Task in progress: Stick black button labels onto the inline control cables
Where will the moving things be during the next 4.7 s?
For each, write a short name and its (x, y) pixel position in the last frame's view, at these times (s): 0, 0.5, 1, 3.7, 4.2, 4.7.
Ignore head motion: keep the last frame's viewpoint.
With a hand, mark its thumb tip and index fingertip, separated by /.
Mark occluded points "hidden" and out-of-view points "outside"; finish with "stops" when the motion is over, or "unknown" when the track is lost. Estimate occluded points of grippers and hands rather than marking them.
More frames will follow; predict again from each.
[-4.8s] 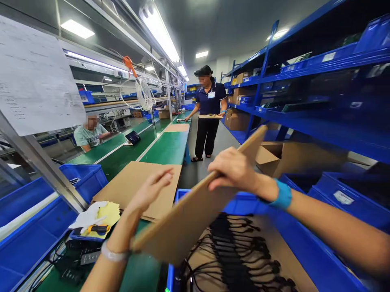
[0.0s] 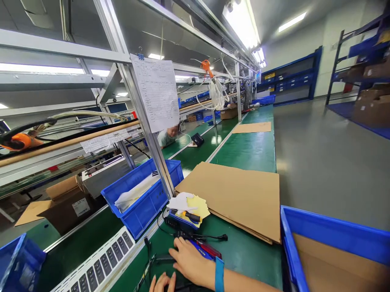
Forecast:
black inline control cable: (166, 258) (167, 261) (173, 262) hidden hidden hidden
bunch of black inline control cables: hidden hidden outside hidden (175, 291) outside
right hand: (175, 264)/(172, 253) (177, 268)/(170, 259) (186, 269)/(177, 260) unknown

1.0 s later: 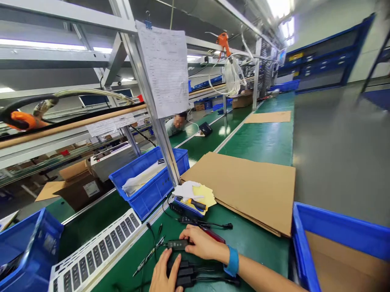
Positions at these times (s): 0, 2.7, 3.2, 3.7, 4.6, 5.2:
bunch of black inline control cables: (185, 274) hidden (179, 269) (173, 271) (248, 234) outside

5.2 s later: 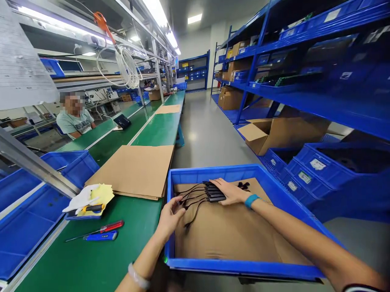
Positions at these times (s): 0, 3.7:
right hand: (224, 201)/(210, 181) outside

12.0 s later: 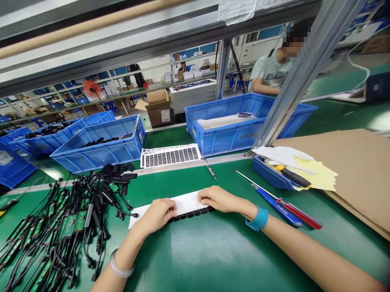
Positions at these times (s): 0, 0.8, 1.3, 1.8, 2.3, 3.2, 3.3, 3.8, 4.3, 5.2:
left hand: (174, 214)/(173, 216) (173, 207)/(172, 209) (151, 218)/(150, 214) (143, 220)/(142, 216) (132, 216)/(133, 219) (147, 216)/(143, 197) (132, 217)/(123, 198) (80, 234)/(82, 213) (102, 207)/(94, 200) (102, 196)/(104, 188)
right hand: (202, 202)/(204, 207) (198, 203)/(196, 202) (195, 200)/(202, 204) (193, 201)/(202, 205) (209, 189)/(212, 190) unknown

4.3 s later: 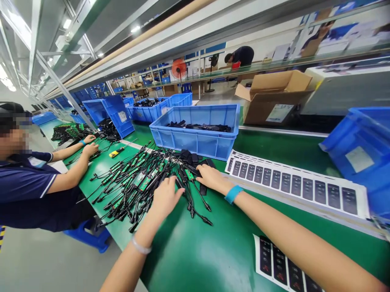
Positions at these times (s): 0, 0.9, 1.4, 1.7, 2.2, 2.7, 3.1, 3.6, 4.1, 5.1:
control cable with green circuit board: hidden (185, 180) (194, 187) (195, 188) (197, 187) (206, 193) (208, 197) (209, 199) (214, 216) (226, 251)
black plastic controller cover: hidden (206, 179) (213, 184) (215, 190) (213, 202) (215, 199) (213, 200) (213, 199) (212, 215) (226, 251)
black plastic controller cover: hidden hidden hidden hidden hidden hidden hidden hidden (230, 187) (218, 196)
left hand: (181, 189)/(174, 178) (195, 186)/(191, 175) (204, 196)/(199, 184) (207, 198)/(201, 187) (208, 190)/(202, 188) (218, 209)/(214, 194) (223, 217)/(219, 199) (217, 209)/(219, 200) (215, 224)/(216, 216) (167, 173)/(170, 171)
right hand: (197, 178)/(198, 172) (212, 177)/(211, 178) (220, 181)/(221, 179) (224, 185)/(223, 186) (220, 192)/(217, 196) (223, 190)/(222, 189) (220, 191)/(221, 189) (219, 190)/(217, 186) (263, 175)/(253, 171) (217, 191)/(221, 187)

